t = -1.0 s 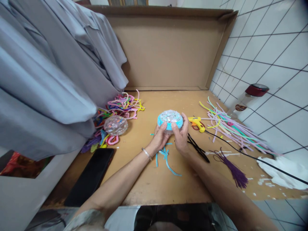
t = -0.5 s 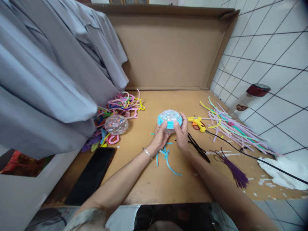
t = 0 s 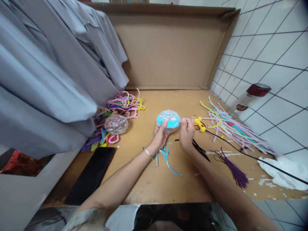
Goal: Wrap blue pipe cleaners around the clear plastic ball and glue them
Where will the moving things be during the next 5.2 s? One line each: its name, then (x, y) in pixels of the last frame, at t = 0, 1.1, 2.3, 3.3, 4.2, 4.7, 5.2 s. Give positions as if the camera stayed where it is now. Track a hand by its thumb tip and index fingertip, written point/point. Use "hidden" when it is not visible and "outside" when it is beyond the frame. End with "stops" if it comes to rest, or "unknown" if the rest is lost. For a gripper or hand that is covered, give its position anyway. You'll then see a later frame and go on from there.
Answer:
left hand: (166, 120)/(169, 116) (166, 121)/(167, 115) (163, 117)/(168, 116) (165, 120)/(169, 117) (163, 118)/(169, 116) (162, 116)/(169, 116) (161, 115)/(168, 115)
right hand: (183, 119)/(180, 124) (169, 123)/(179, 117) (174, 120)/(179, 115) (175, 120)/(181, 117) (171, 122)/(180, 115) (177, 118)/(180, 115) (174, 121)/(178, 115)

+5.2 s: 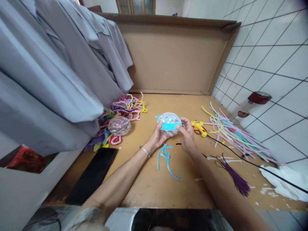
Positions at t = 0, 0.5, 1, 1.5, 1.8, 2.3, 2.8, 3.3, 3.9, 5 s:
left hand: (163, 119)/(171, 119) (162, 118)/(171, 119) (169, 124)/(172, 122) (165, 121)/(170, 120) (164, 119)/(172, 120) (169, 124)/(172, 122) (166, 121)/(171, 122) (169, 123)/(171, 123) (166, 121)/(169, 120) (164, 118)/(168, 118)
right hand: (176, 125)/(180, 119) (178, 124)/(181, 120) (170, 127)/(180, 118) (175, 124)/(176, 119) (175, 124)/(178, 120) (172, 126)/(181, 121) (176, 123)/(181, 122) (170, 127)/(179, 120) (180, 122)/(177, 119) (175, 121)/(175, 116)

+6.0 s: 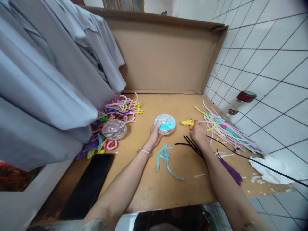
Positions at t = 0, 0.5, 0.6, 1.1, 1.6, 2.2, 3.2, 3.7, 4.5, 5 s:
yellow hot glue gun: (192, 124) (195, 117) (197, 116) (194, 121) (196, 124) stops
right hand: (193, 127)/(194, 124) (195, 123)/(197, 117) (198, 121)/(199, 114) (196, 127)/(197, 123) (176, 121)/(181, 113) (170, 121)/(169, 115) (176, 120)/(173, 117) (170, 123)/(171, 116) (170, 123)/(172, 116) (170, 123)/(174, 116)

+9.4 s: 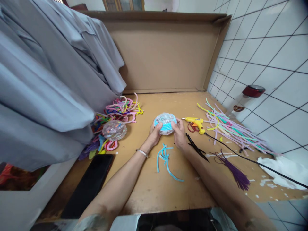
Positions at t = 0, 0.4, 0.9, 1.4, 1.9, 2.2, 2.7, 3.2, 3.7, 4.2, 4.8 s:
left hand: (162, 123)/(165, 117) (160, 124)/(165, 117) (159, 124)/(165, 117) (159, 124)/(166, 119) (163, 124)/(163, 117) (162, 123)/(164, 119) (162, 123)/(164, 119) (158, 120)/(165, 117) (156, 120)/(164, 117) (158, 122)/(166, 118) (165, 125)/(162, 115)
right hand: (173, 121)/(174, 120) (174, 121)/(175, 121) (171, 123)/(174, 122) (175, 120)/(176, 122) (164, 126)/(172, 116) (167, 124)/(170, 116) (169, 124)/(172, 118) (173, 120)/(172, 116) (174, 120)/(173, 118) (174, 120)/(172, 120) (166, 125)/(169, 116)

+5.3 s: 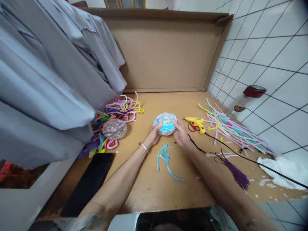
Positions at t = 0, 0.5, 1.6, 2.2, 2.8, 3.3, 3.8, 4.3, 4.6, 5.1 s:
clear plastic ball wrapped with blue pipe cleaners: (166, 124) (166, 124) (166, 124) (164, 123) (166, 124) (166, 126) (165, 123) (168, 123) (170, 123) (171, 126)
left hand: (162, 123)/(166, 116) (164, 123)/(164, 115) (159, 118)/(166, 117) (158, 117)/(165, 116) (158, 117)/(167, 117) (159, 118)/(167, 117) (160, 118)/(164, 115) (166, 124)/(160, 117) (166, 123)/(162, 118) (161, 119)/(160, 122)
right hand: (173, 119)/(170, 117) (166, 125)/(170, 116) (175, 118)/(173, 117) (173, 119)/(170, 118) (173, 119)/(167, 119) (172, 120)/(167, 119) (173, 118)/(167, 117) (171, 122)/(170, 116) (175, 123)/(170, 117) (177, 128)/(170, 119)

